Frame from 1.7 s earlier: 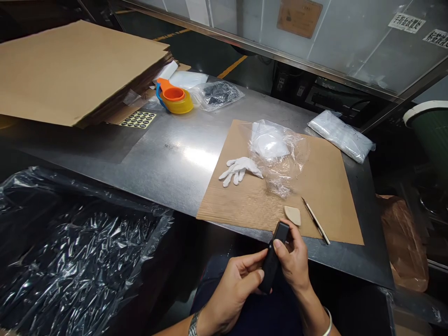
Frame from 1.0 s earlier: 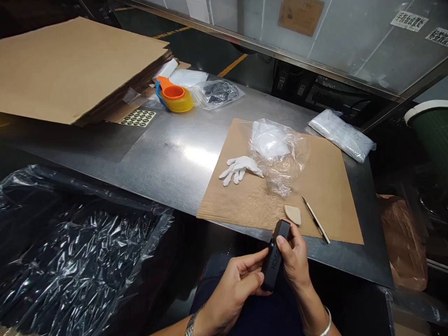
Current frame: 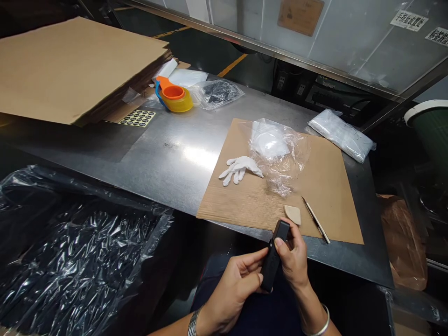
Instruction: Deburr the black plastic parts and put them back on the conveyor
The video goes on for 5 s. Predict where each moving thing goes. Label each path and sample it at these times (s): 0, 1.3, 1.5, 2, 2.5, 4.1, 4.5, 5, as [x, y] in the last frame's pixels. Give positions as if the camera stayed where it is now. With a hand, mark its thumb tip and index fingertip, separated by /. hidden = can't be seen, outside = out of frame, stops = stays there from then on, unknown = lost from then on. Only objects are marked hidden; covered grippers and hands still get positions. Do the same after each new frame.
black plastic housing: [275, 256] [276, 252] [277, 251] [276, 249] [277, 243] hidden hidden [259, 215]
right hand: [276, 238]/[280, 221] [284, 235]/[278, 218] [284, 234]/[278, 215] [283, 233]/[280, 215] [277, 218]/[275, 212] [270, 159]/[273, 156] [270, 157]/[273, 153] [273, 153]/[273, 161]

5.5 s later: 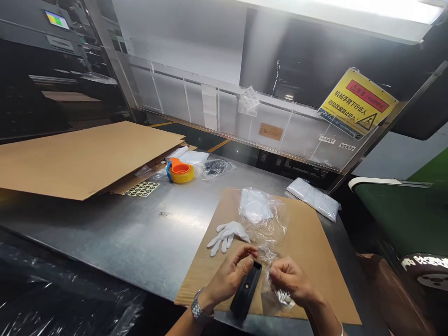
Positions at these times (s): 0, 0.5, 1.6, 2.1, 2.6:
black plastic housing: [246, 289] [246, 289] [246, 289] [249, 290] [236, 307]
small clear plastic bag: [274, 285] [266, 287] [246, 270] [213, 262] [215, 265]
left hand: [255, 261]/[260, 257] [259, 273]/[252, 289] [234, 276]/[244, 267] [219, 272]/[222, 266] [221, 274]/[228, 265]
right hand: [271, 268]/[277, 289] [277, 280]/[270, 289] [256, 285]/[249, 287] [254, 295]/[257, 295] [243, 303]/[242, 322]

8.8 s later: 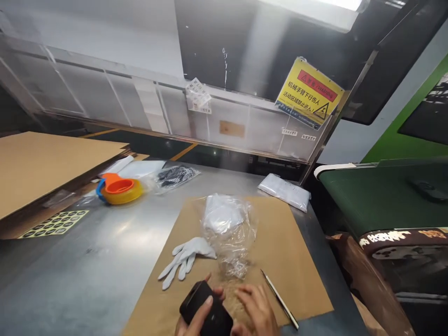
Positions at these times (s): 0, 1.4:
black plastic housing: [206, 312] outside
beige wedge-shaped scraper: [242, 311] outside
left hand: [211, 307]/[207, 278] [181, 321]/[196, 299]
right hand: [235, 314]/[234, 290] outside

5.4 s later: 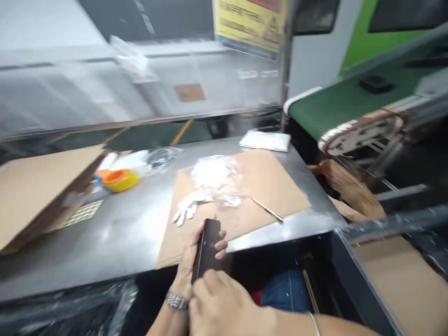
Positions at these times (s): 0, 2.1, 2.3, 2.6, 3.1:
black plastic housing: [207, 254] [197, 251] [198, 254] [194, 257] [196, 262]
slim metal utility knife: [267, 209] hidden hidden [231, 226] [232, 229]
left hand: [198, 223]/[210, 218] [188, 232]/[205, 226] [192, 235]/[210, 228] [197, 240]/[212, 239] [200, 242]/[214, 243]

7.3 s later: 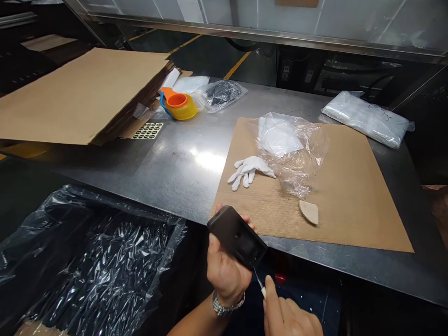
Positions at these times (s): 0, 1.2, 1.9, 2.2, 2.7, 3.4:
black plastic housing: [237, 237] [253, 243] stops
slim metal utility knife: [263, 290] [288, 276] [280, 290] [279, 289] [279, 288] [285, 284]
left hand: [213, 231]/[221, 207] [243, 218]/[264, 223] [240, 217]/[253, 206] [239, 219]/[250, 206] [238, 220]/[249, 206] [244, 218]/[254, 208]
right hand: [278, 293]/[269, 279] [289, 286]/[287, 311] [287, 303]/[283, 274] [286, 299]/[283, 272] [285, 298]/[283, 273] [293, 294]/[287, 281]

